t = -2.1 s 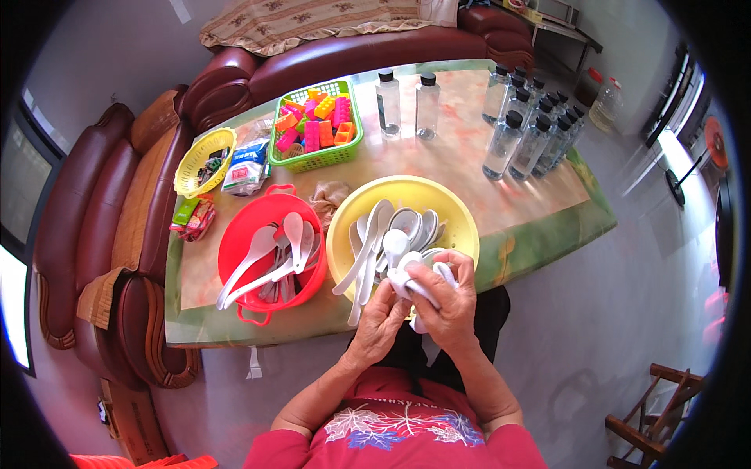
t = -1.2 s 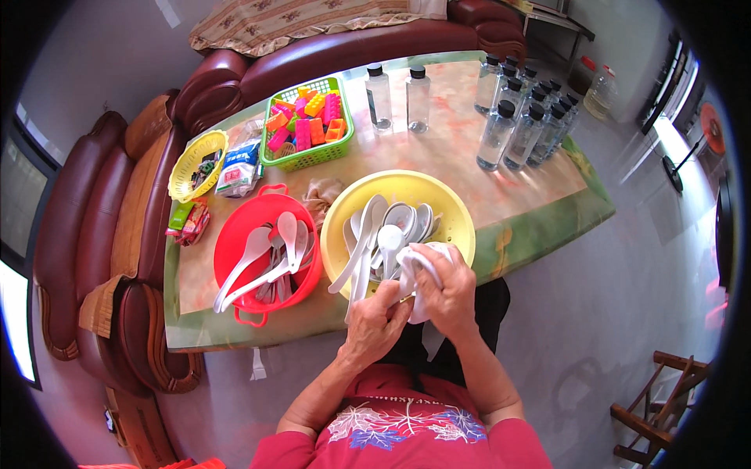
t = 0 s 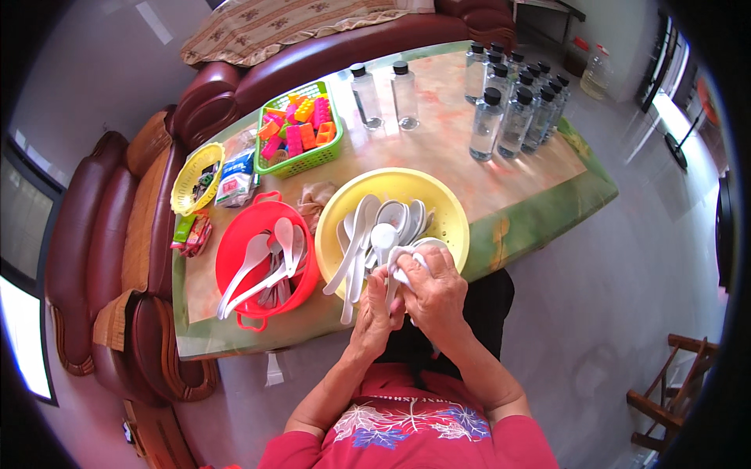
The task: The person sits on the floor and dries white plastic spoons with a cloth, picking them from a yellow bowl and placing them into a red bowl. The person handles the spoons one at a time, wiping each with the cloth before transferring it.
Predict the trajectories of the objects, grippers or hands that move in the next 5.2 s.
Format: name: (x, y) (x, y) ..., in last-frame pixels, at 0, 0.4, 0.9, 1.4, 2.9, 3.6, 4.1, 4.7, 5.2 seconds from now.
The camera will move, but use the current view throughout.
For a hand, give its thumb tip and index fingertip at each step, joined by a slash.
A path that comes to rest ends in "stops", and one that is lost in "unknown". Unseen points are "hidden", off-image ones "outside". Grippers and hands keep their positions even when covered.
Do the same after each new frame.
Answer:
white cloth: (407, 260) (389, 304) (380, 281) (395, 341) (431, 282) (390, 308) (394, 340) (391, 332) (418, 326)
small white plastic spoon: (392, 285) (392, 265) (375, 253) (365, 265) (387, 271) (360, 254) (318, 254) (287, 256) (264, 247)
left hand: (369, 272)/(404, 269) (340, 274)/(391, 257) (338, 274)/(383, 254) (355, 268)/(372, 268) (382, 283)/(385, 280) (362, 266)/(373, 260) (326, 264)/(342, 264) (296, 269)/(305, 270) (273, 259)/(258, 252)
right hand: (405, 279)/(403, 260) (388, 309)/(383, 289) (377, 284)/(373, 261) (387, 339)/(378, 323) (428, 251)/(428, 238) (376, 295)/(378, 284) (381, 333)/(376, 325) (385, 332)/(383, 318) (415, 319)/(412, 303)

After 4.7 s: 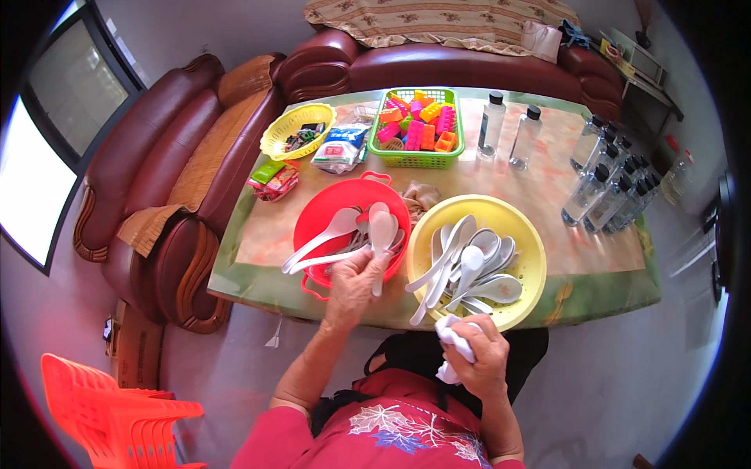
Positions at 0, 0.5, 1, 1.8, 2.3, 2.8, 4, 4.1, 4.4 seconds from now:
white cloth: (454, 346) (479, 349) (506, 347) (522, 342) (527, 279) (511, 278) (508, 296) (508, 297) (520, 293)
small white plastic spoon: (380, 240) (351, 222) (368, 233) stops
long metal spoon: hidden hidden hidden (490, 262) (480, 311) (487, 303) stops
left hand: (384, 256)/(390, 260) (356, 237)/(342, 224) (427, 270)/(420, 262) (457, 289)/(454, 305) (448, 334)/(449, 338) (474, 318)/(478, 307) (469, 333)/(479, 335) (469, 335)/(480, 336) (467, 338)/(476, 345)
right hand: (445, 345)/(454, 331) (476, 342)/(485, 326) (500, 340)/(516, 325) (523, 331)/(536, 323) (523, 270)/(535, 255) (504, 285)/(510, 269) (515, 277)/(529, 254) (512, 279)/(525, 257) (529, 267)/(530, 257)

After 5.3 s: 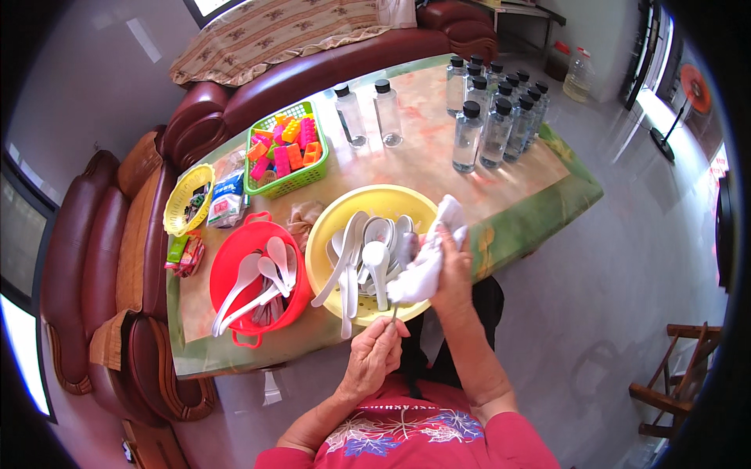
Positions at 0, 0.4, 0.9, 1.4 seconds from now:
white cloth: (429, 258) (391, 320) (396, 318) (406, 311)
long metal spoon: (399, 281) (397, 252) (397, 253) (387, 261)
left hand: (391, 324)/(404, 332) (399, 330)/(397, 313) (396, 331)/(400, 308) (360, 288)/(359, 275)
right hand: (443, 228)/(440, 222) (397, 284)/(386, 264) (392, 276)/(388, 273) (389, 276)/(379, 278)

